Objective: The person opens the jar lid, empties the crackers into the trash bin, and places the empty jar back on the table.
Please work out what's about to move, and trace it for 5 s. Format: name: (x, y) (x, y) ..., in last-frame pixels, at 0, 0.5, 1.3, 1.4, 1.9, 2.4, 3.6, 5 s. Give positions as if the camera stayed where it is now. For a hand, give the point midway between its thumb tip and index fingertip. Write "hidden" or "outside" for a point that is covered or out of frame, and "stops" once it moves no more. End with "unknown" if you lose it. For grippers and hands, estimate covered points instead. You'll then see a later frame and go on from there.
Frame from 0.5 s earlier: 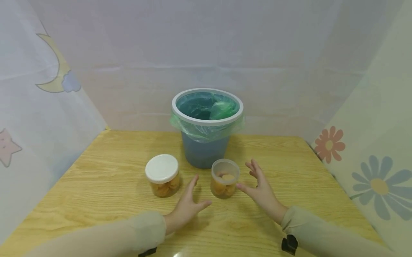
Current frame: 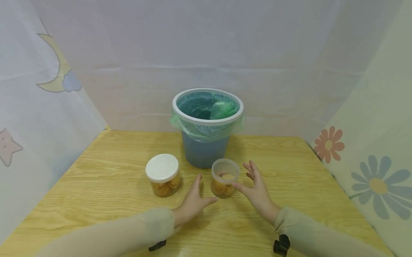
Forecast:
left hand: (212, 186) (215, 180) (223, 176) stops

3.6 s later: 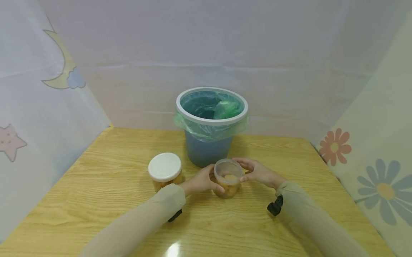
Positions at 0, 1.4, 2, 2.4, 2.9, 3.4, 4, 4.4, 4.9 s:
right hand: (240, 169) (247, 173) (242, 174) (240, 174) (240, 173) (240, 172) (239, 170) stops

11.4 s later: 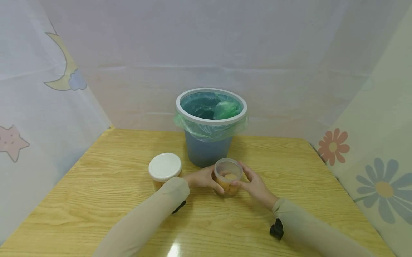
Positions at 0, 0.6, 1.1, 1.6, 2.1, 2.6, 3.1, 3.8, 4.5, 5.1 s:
translucent round jar lid: (229, 169) (229, 169) (228, 169) (229, 169) (229, 170) (229, 170) (229, 169) (229, 169) (234, 165) (249, 165)
right hand: (240, 171) (240, 170) (244, 169) (245, 169) (246, 168) (243, 173) (240, 172) (238, 169) (243, 165) (258, 166)

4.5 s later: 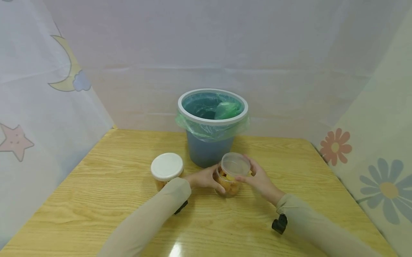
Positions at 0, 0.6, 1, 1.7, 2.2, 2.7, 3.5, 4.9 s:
clear plastic jar of crackers: (229, 180) (230, 179) (229, 179) (229, 179) (229, 179) (229, 178) (230, 179) (216, 172)
translucent round jar lid: (236, 165) (251, 165) (253, 166) (263, 170) (268, 178) (268, 183) (267, 188) (267, 193)
left hand: (232, 177) (230, 179) (230, 179) (230, 178) (230, 177) (232, 176) (231, 178) (219, 175)
right hand: (245, 165) (259, 166) (262, 167) (275, 171) (277, 179) (277, 183) (274, 186) (280, 152)

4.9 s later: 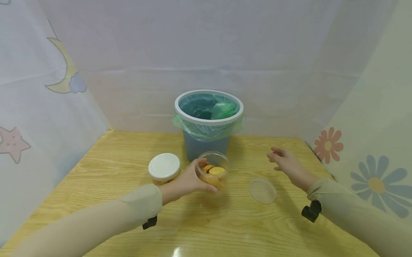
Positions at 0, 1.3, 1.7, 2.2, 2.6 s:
clear plastic jar of crackers: (213, 171) (184, 150) (177, 143) (168, 132) hidden
left hand: (216, 174) (186, 150) (180, 143) (172, 134) unknown
right hand: (274, 150) (250, 120) (246, 113) (243, 109) unknown

